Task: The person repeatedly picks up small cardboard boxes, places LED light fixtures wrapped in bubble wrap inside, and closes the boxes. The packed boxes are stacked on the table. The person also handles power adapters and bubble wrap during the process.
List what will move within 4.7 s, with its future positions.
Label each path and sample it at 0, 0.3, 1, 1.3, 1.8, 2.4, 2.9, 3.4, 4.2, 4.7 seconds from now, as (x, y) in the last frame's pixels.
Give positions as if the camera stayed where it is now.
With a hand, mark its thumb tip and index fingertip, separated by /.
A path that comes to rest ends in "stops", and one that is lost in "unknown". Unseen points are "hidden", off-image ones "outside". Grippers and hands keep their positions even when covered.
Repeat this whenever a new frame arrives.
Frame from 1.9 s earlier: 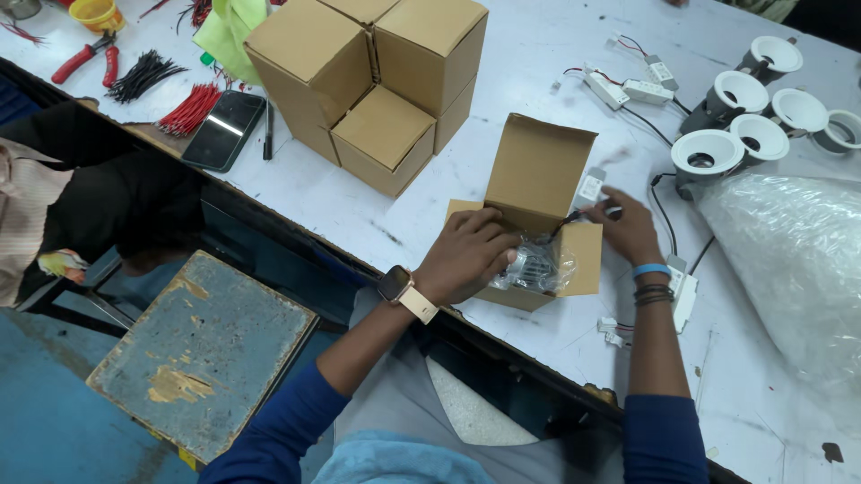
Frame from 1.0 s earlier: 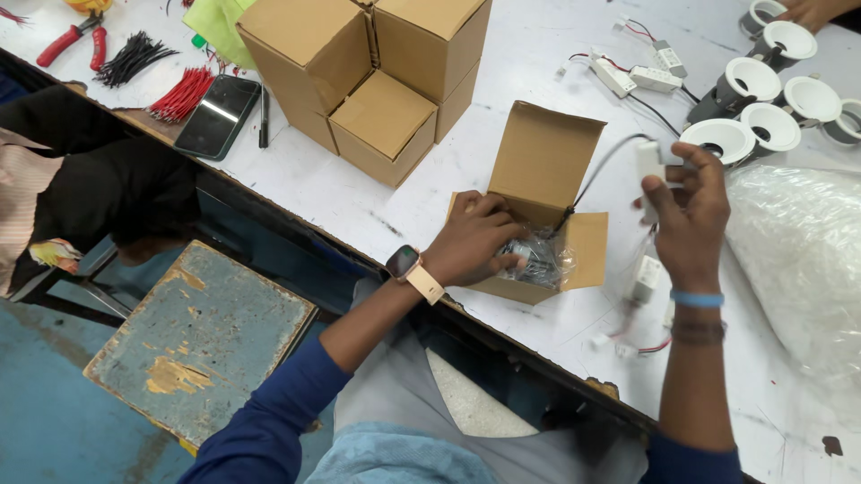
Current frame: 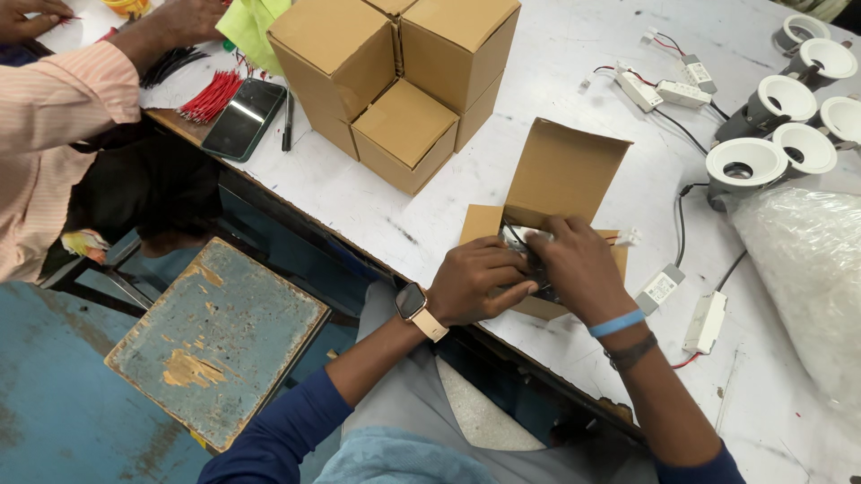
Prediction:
small cardboard box: (538, 263) (546, 268) (546, 266) (546, 265) (552, 271) (543, 274) (544, 276) (546, 275) (542, 269) (414, 106)
LED driver with wires: (527, 242) (535, 245) (557, 252) (552, 248) hidden hidden hidden hidden hidden hidden
left hand: (533, 289)/(523, 282) (534, 272)/(536, 257) (548, 255)/(526, 184) (537, 243)/(520, 186) (534, 293)/(526, 235) (497, 305)/(537, 289) (521, 325)/(534, 306) (520, 318)/(538, 307) (532, 318)/(536, 251) (448, 133)/(393, 101)
right hand: (544, 257)/(530, 241) (548, 268)/(536, 257) (575, 276)/(580, 250) (580, 279)/(620, 245) (572, 292)/(604, 262) (577, 305)/(592, 284) (568, 313)/(582, 297) (572, 313)/(588, 297) (579, 322)/(639, 295) (565, 314)/(583, 291)

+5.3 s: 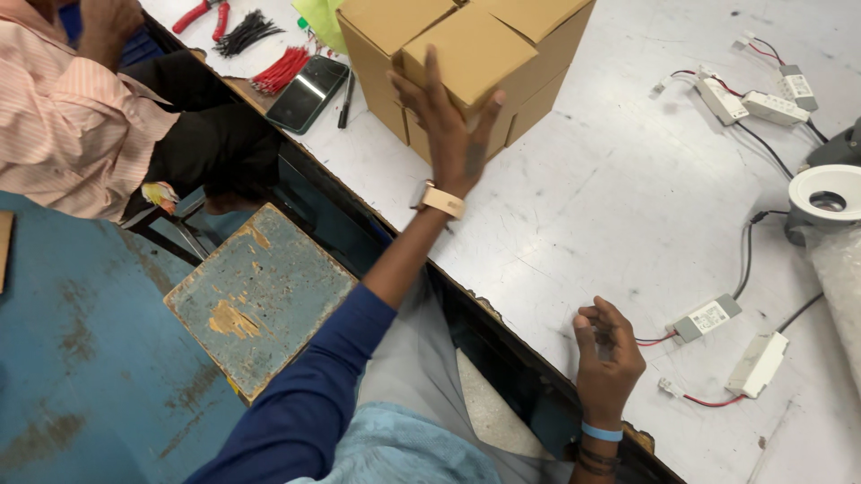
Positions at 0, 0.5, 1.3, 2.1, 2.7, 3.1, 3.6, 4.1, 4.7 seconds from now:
small cardboard box: (467, 74) (506, 81) stops
white-rimmed LED downlight: outside outside outside outside (828, 167) (703, 163) (678, 170) (655, 285) (644, 284)
grey LED driver with wires: (706, 319) (706, 319) (706, 319) (725, 310) (562, 203) (465, 188) (463, 215) (497, 206) (570, 205)
white-rimmed LED downlight: (825, 199) (825, 199) (825, 199) (825, 199) (825, 199) (773, 231) (764, 252) stops
left hand: (508, 99)/(429, 47) (388, 36)/(328, 20) (578, 230)/(570, 177) (620, 331)/(618, 315) (462, 209)/(463, 199) (377, 178)/(370, 170) (421, 217)/(394, 179) (507, 229)/(512, 198) (573, 223)/(563, 173)
right hand: (580, 318)/(597, 298) (578, 314)/(591, 299) (587, 311)/(597, 300) outside (671, 319)/(724, 297) (689, 251)/(736, 226) (633, 184)/(668, 174) (602, 281)/(642, 274) (595, 305)/(656, 289)

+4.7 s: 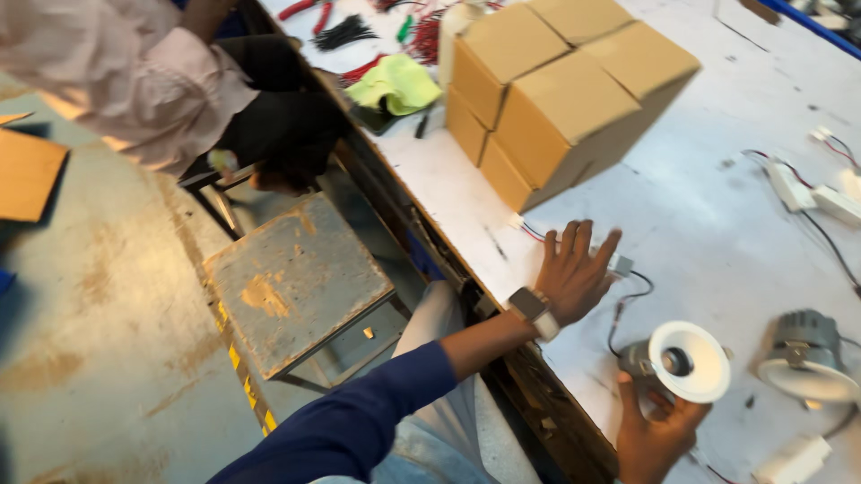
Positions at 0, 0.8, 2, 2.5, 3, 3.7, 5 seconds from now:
white-rimmed LED downlight: (677, 362) (680, 345) (681, 366) (670, 359) (687, 357) (702, 354) (702, 354)
grey LED driver with wires: (616, 266) (608, 238) stops
small clear plastic bag: hidden hidden hidden outside outside (629, 465) (570, 387)
left hand: (615, 284)/(615, 233) (629, 377)/(644, 332) (642, 397)/(653, 360) (638, 396)/(650, 355) (655, 397)/(664, 327) (714, 387)/(721, 380) (633, 346)/(640, 337)
right hand: (624, 374)/(692, 372) (631, 378)/(663, 371) outside outside outside (762, 478)/(769, 483) (657, 403)/(649, 398)

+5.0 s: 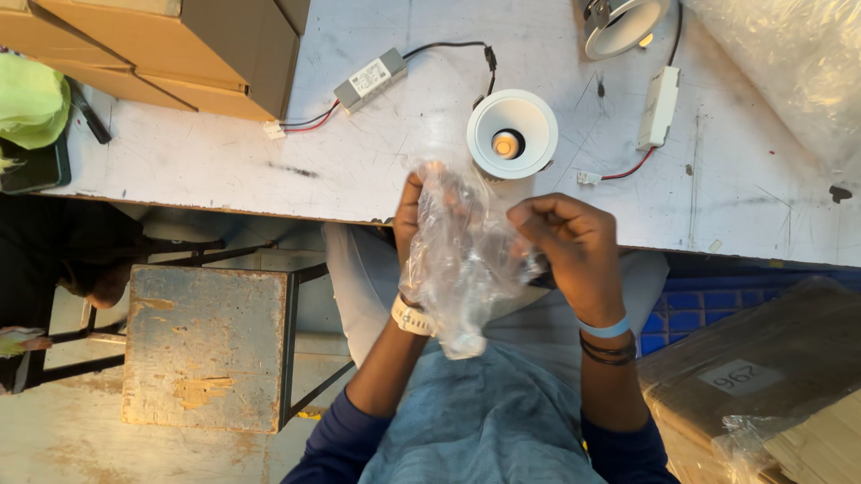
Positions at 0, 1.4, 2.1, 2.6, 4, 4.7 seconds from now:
white-rimmed LED downlight: (511, 134) (519, 139) (520, 254) (440, 112) (445, 27) (445, 27)
small clear plastic bag: (460, 255) (521, 145) (551, 216) (474, 93) (468, 19) (468, 19)
left hand: (457, 191)/(459, 174) (452, 160)/(447, 136) (463, 164)/(448, 177) (433, 77)/(408, 59) (500, 182)/(499, 160) (467, 172)/(467, 155)
right hand: (515, 217)/(510, 213) (524, 154)/(549, 130) (585, 67)/(595, 72) (570, 10)/(573, 19) outside unknown

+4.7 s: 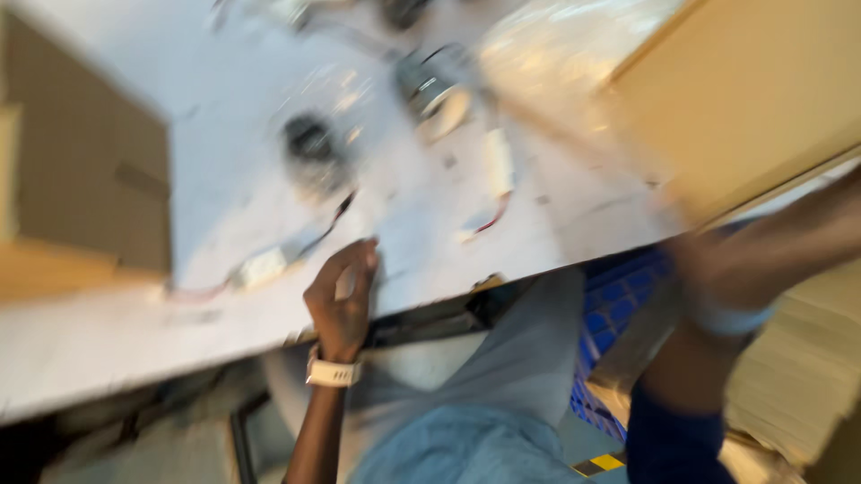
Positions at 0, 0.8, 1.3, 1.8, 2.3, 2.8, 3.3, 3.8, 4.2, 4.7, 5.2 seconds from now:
white-rimmed LED downlight: (313, 152) (313, 152) (313, 152) (313, 152) (313, 152) (313, 152) (313, 152) (302, 164) (322, 117) (271, 282) (276, 320)
small clear plastic bag: (323, 134) (323, 134) (323, 134) (323, 134) (323, 134) (323, 134) (323, 134) (324, 131) (325, 128) (270, 304) (278, 357)
small cardboard box: hidden (377, 294) (339, 317) (366, 314) (350, 307) (346, 283) (301, 279) (211, 342) (181, 336) (232, 243) (296, 275)
left hand: (372, 263)/(367, 248) (409, 281)/(371, 245) (337, 306)/(291, 286) (393, 292)/(341, 258) (345, 266)/(321, 228) (248, 235)/(191, 186) (272, 308)/(189, 262) (168, 391)/(150, 370) (183, 374)/(160, 336) (239, 307)/(220, 277) (244, 318)/(219, 292)

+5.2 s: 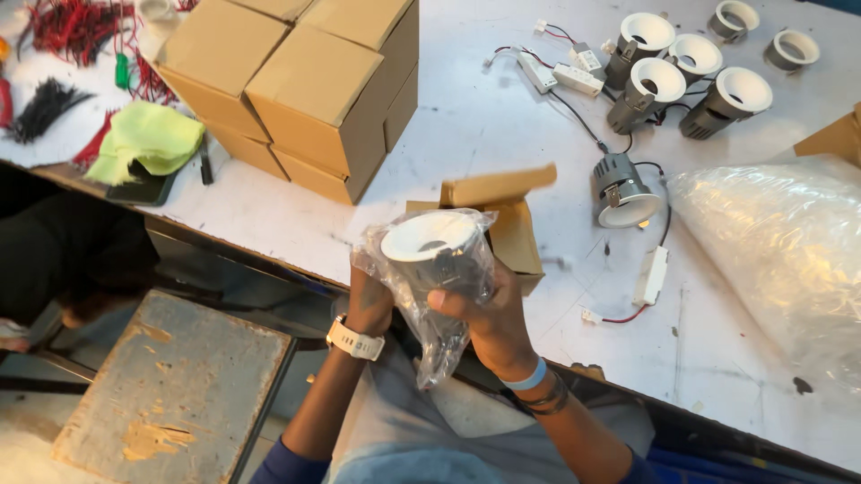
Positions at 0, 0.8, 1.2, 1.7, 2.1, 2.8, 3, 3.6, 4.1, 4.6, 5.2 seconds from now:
white-rimmed LED downlight: (437, 262) (503, 204) (475, 236) (470, 238) (498, 229) (508, 235) (506, 236) (499, 238) (492, 240) (487, 235) (487, 235)
grey LED driver with wires: (511, 304) (511, 304) (511, 304) (511, 304) (511, 304) (637, 265) (526, 220) (505, 215) (494, 212) (497, 209) (500, 207)
small clear plastic bag: (430, 285) (500, 208) (474, 239) (470, 240) (505, 229) (515, 238) (512, 238) (501, 240) (492, 242) stops
small cardboard box: (498, 235) (461, 229) (484, 228) (481, 234) (495, 226) (489, 225) (484, 223) (474, 213) (491, 225) stops
left hand: (407, 249)/(405, 221) (422, 246)/(420, 220) (420, 232)/(424, 213) (420, 230)/(424, 219) (462, 248)/(480, 233) (522, 288)/(517, 230) (519, 283)/(509, 238) (515, 277)/(498, 260) (475, 221)/(469, 207) (449, 217)/(448, 206) (455, 186)/(457, 172)
right hand: (445, 287)/(445, 239) (483, 244)/(519, 180) (482, 269)/(479, 209) (479, 252)/(474, 220) (587, 259)/(594, 258) (621, 294)/(666, 276) (518, 244)/(556, 215) (483, 214)/(484, 208) (526, 244)/(521, 225) (510, 226)/(511, 225) (519, 248)/(550, 215)

